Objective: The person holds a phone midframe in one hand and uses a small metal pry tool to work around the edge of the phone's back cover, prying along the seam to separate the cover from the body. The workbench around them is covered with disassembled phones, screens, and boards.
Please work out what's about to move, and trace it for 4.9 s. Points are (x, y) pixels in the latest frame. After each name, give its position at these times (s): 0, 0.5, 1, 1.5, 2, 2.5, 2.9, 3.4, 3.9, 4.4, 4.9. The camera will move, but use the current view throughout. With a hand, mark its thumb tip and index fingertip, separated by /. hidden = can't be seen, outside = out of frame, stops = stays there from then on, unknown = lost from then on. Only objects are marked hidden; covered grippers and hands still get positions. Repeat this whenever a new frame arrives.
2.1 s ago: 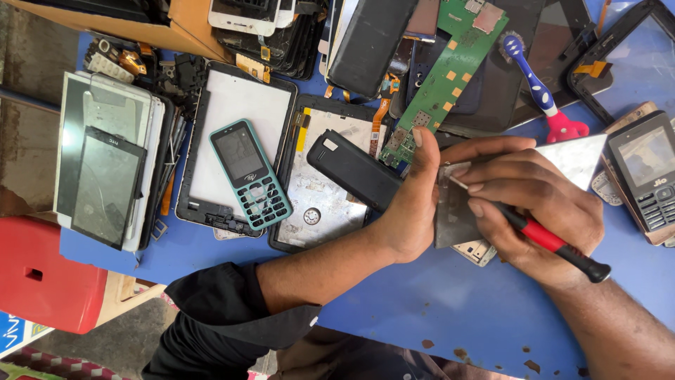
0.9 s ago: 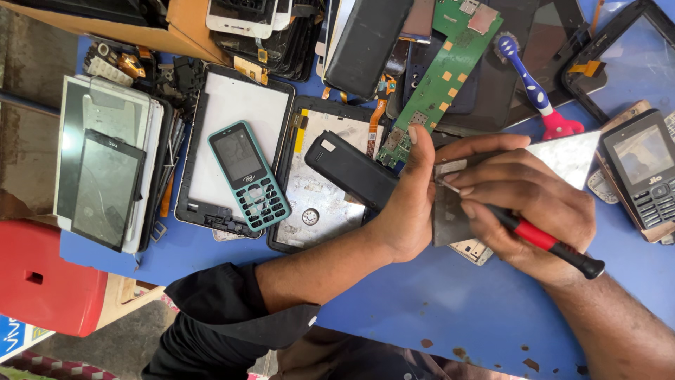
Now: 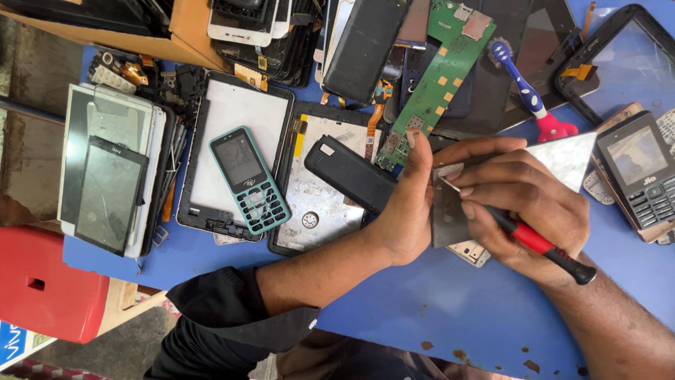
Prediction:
red and black screwdriver: (526, 235) (495, 255) (484, 258) (488, 244) (494, 240) (501, 236) (528, 217) (510, 234) (505, 235) (503, 239) (514, 234)
flat silver metal-backed phone panel: (509, 184) (531, 176) (522, 162) (515, 157) (509, 158) (509, 156) (507, 147) (503, 149) (500, 147) (506, 150) (506, 147)
left hand: (406, 133)/(507, 154) (401, 137)/(502, 137) (393, 133)/(498, 140) (412, 134)/(478, 140) (405, 129)/(480, 136) (404, 133)/(480, 139) (406, 134)/(481, 125) (400, 136)/(482, 135) (385, 136)/(480, 120) (391, 141)/(484, 137) (390, 137)/(483, 135)
right hand: (459, 202)/(473, 191) (441, 210)/(460, 200) (435, 216)/(446, 205) (439, 195)/(447, 192) (446, 187)/(454, 186) (454, 179)/(459, 181) (474, 167)/(485, 164) (458, 190)/(468, 186) (449, 189)/(464, 187) (453, 182)/(468, 186) (471, 172)/(478, 175)

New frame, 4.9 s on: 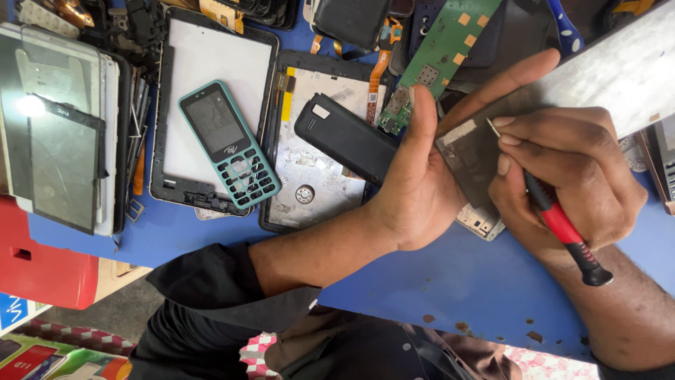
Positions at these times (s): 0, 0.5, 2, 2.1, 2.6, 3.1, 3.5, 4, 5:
red and black screwdriver: (555, 217) (520, 235) (532, 222) (543, 216) (541, 219) (548, 215) (545, 218) (538, 226) (549, 223)
flat silver metal-backed phone panel: (557, 106) (544, 118) (543, 110) (542, 106) (536, 106) (542, 106) (543, 106) (553, 108) (559, 105)
right hand: (502, 138)/(515, 142) (456, 177)/(470, 173) (468, 157)/(484, 157) (476, 146)/(488, 144) (481, 150)/(491, 152) (478, 147)/(492, 149) (478, 147)/(490, 149) (474, 154)/(488, 159) (480, 150)/(496, 153)

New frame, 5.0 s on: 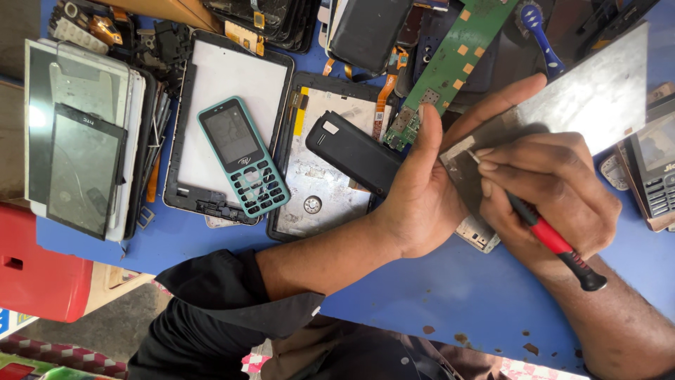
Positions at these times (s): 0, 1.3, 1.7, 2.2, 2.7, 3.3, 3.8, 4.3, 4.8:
red and black screwdriver: (543, 230) (540, 231) (543, 224) (542, 225) (554, 218) (534, 232) (530, 245) (513, 248) (497, 248)
flat silver metal-backed phone panel: (548, 127) (542, 127) (538, 123) (537, 124) (538, 123) (536, 126) (538, 133) (525, 142) (520, 140)
left hand: (413, 108)/(514, 110) (413, 110)/(512, 109) (413, 106)/(510, 109) (416, 108)/(510, 107) (414, 109)/(509, 110) (414, 112)/(507, 111) (420, 118)/(515, 109) (409, 124)/(522, 116) (418, 125)/(516, 106)
right hand: (480, 165)/(495, 167) (480, 171)/(489, 166) (479, 166)/(489, 160) (480, 168)/(490, 160) (485, 163)/(495, 154) (465, 177)/(479, 172) (454, 196)/(470, 184) (481, 201)/(502, 183) (445, 208)/(459, 199)

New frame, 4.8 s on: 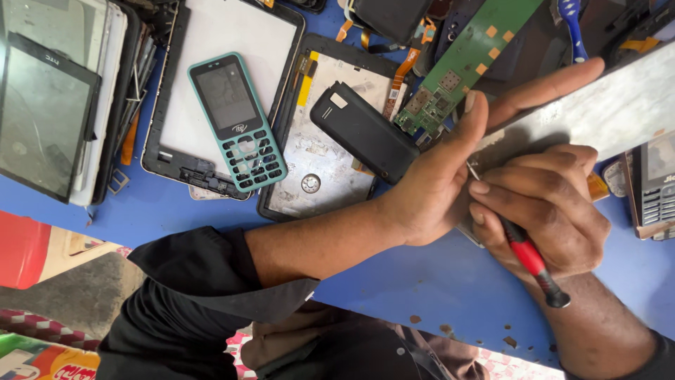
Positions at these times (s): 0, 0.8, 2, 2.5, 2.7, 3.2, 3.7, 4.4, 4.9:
red and black screwdriver: (521, 247) (533, 249) (558, 253) (564, 246) (572, 237) (570, 252) (558, 243) (540, 258) (547, 232)
flat silver metal-backed phone panel: (572, 132) (579, 133) (605, 134) (601, 130) (606, 122) (581, 154) (577, 139) (579, 146) (553, 130)
left hand: (463, 103)/(563, 96) (469, 103)/(528, 114) (481, 104)/(541, 121) (478, 99)/(540, 120) (485, 97)/(541, 119) (493, 112)/(564, 132) (484, 104)/(545, 130) (469, 111)/(538, 134) (468, 98)/(522, 116)
right hand: (465, 200)/(484, 192) (471, 189)/(500, 192) (490, 185)/(520, 189) (496, 170)/(529, 181) (505, 160)/(539, 170) (523, 185)/(548, 182) (502, 180)/(527, 179) (480, 194)/(508, 195) (492, 172)/(514, 170)

